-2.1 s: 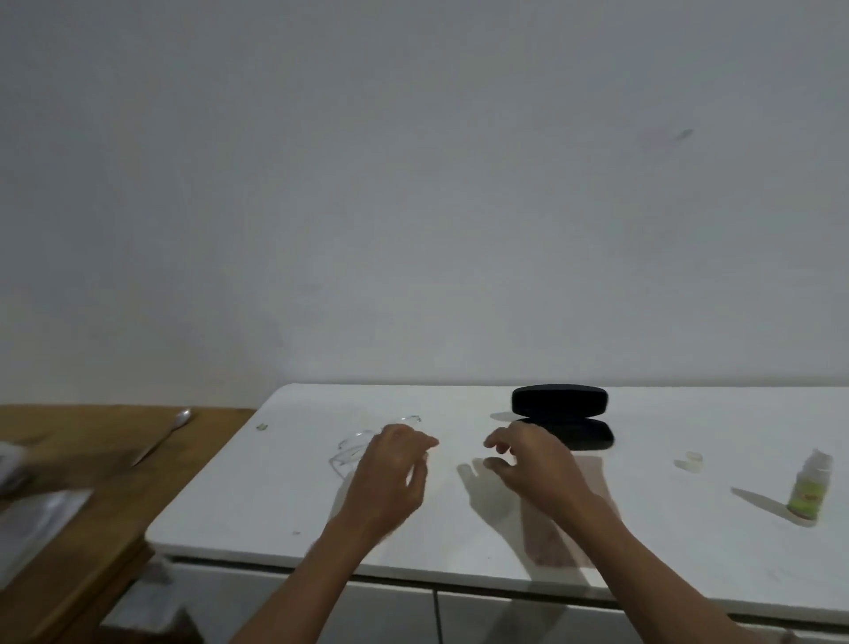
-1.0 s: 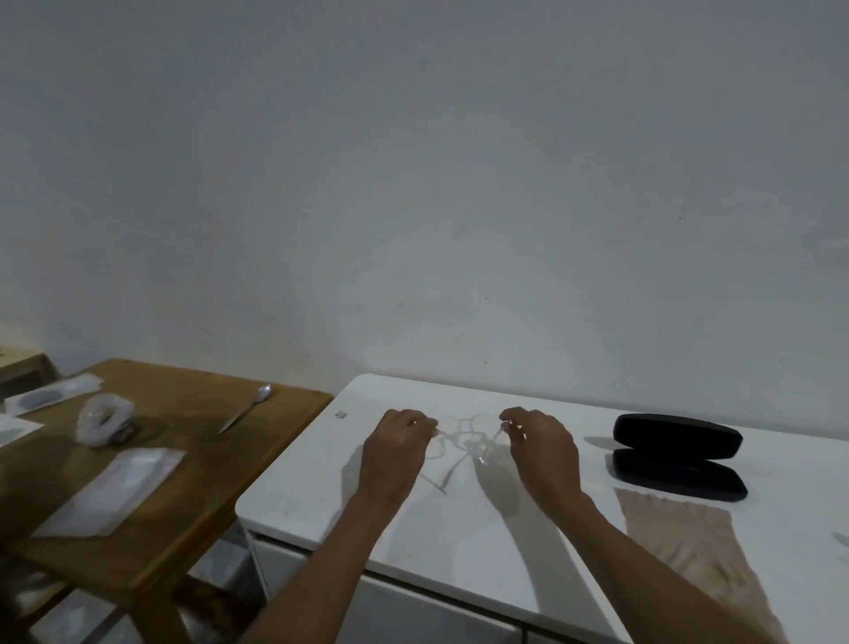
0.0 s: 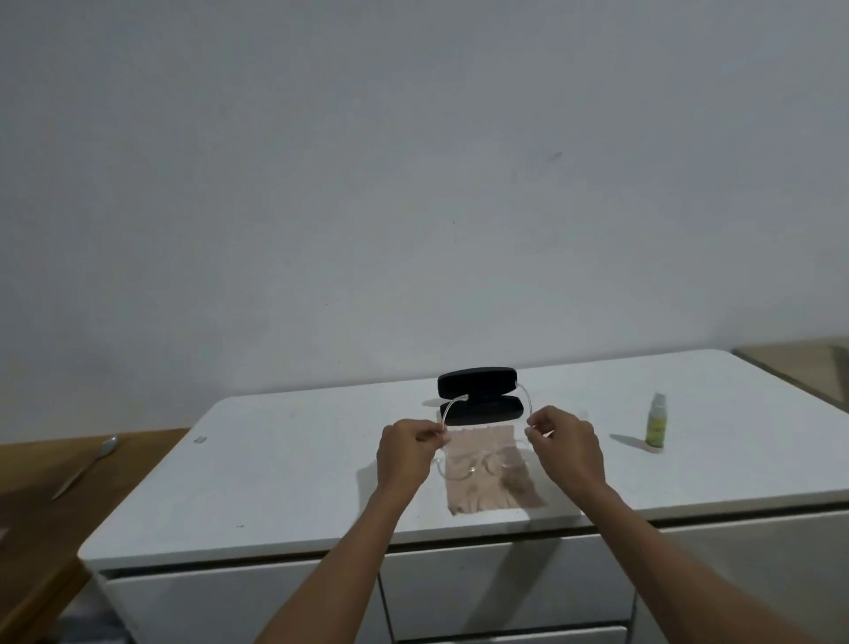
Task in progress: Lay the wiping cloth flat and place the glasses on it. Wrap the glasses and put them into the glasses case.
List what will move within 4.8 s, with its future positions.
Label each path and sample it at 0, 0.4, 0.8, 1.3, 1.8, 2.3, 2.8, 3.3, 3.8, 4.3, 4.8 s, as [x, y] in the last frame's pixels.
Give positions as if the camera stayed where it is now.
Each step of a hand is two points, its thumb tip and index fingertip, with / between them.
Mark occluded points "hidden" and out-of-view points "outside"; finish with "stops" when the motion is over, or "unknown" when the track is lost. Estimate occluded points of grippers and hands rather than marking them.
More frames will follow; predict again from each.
left hand: [450, 437]/[445, 431] [447, 462]/[444, 443] [429, 439]/[435, 434] [439, 439]/[449, 438] [445, 437]/[450, 433] [425, 450]/[448, 453] [451, 508]/[452, 496] [459, 502]/[460, 503] [441, 463]/[443, 466] [445, 456]/[442, 440] [449, 453]/[461, 439]
right hand: [532, 429]/[528, 427] [532, 449]/[521, 441] [537, 438]/[525, 434] [505, 435]/[510, 433] [534, 432]/[522, 436] [529, 431]/[526, 443] [543, 487]/[540, 485] [529, 487]/[527, 490] [515, 446]/[513, 447] [526, 433]/[539, 431] [524, 430]/[522, 426]

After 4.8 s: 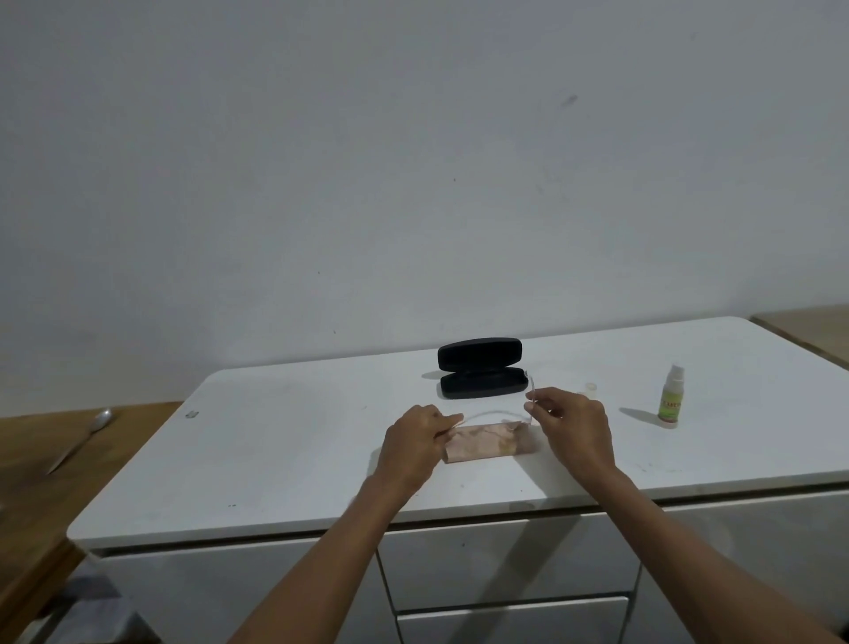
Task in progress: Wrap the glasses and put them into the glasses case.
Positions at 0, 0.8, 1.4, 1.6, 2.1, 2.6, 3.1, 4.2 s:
clear-framed glasses: [490, 434] [480, 435] [486, 434] [486, 433] [483, 377] stops
beige wiping cloth: [490, 442] [480, 443] [483, 440] [484, 440] [480, 383] stops
left hand: [449, 428]/[462, 413] [466, 445]/[462, 408] [469, 457]/[470, 419] [465, 450]/[469, 419] [469, 395]/[471, 367] [466, 385]/[468, 361] [456, 384]/[462, 364] [455, 388]/[453, 384]
right hand: [529, 404]/[527, 399] [498, 434]/[499, 402] [501, 453]/[500, 422] [501, 452]/[500, 422] [504, 395]/[498, 369] [501, 385]/[495, 361] [500, 381]/[494, 364] [524, 382]/[516, 382]

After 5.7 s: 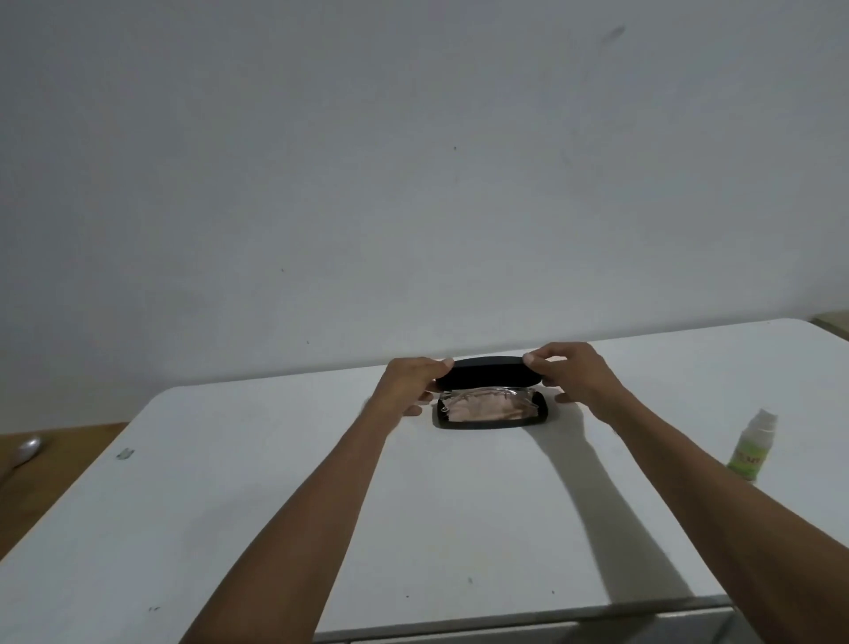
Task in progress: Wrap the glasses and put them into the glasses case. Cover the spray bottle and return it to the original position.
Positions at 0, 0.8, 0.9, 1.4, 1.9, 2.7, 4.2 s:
black glasses case: [488, 392] [488, 406] [490, 405] [477, 376] [464, 358] stops
small clear bottle cap: [633, 426] [633, 426] [633, 426] [633, 426] [633, 426] [633, 426] [773, 407]
left hand: [452, 359]/[446, 375] [455, 429]/[451, 395] [457, 429]/[449, 393] [448, 396]/[442, 367] [441, 379]/[434, 353] [656, 444]/[652, 404] [774, 425]/[776, 401]
right hand: [525, 355]/[527, 365] [531, 415]/[526, 393] [522, 424]/[523, 401] [508, 390]/[510, 369] [497, 368]/[496, 349] [748, 380]/[761, 354] [743, 451]/[745, 430]

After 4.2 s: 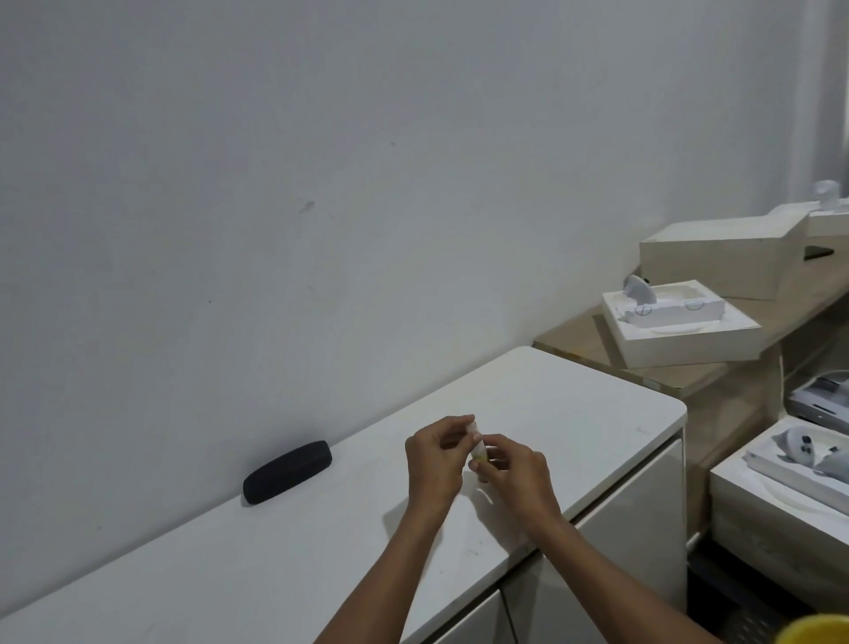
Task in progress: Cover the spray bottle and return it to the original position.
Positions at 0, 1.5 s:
small spray bottle with green label: [479, 453] [334, 430]
small clear bottle cap: [471, 426] [329, 412]
left hand: [477, 439]/[472, 421] [320, 501]/[292, 501]
right hand: [473, 464]/[470, 448] [325, 437]/[331, 423]

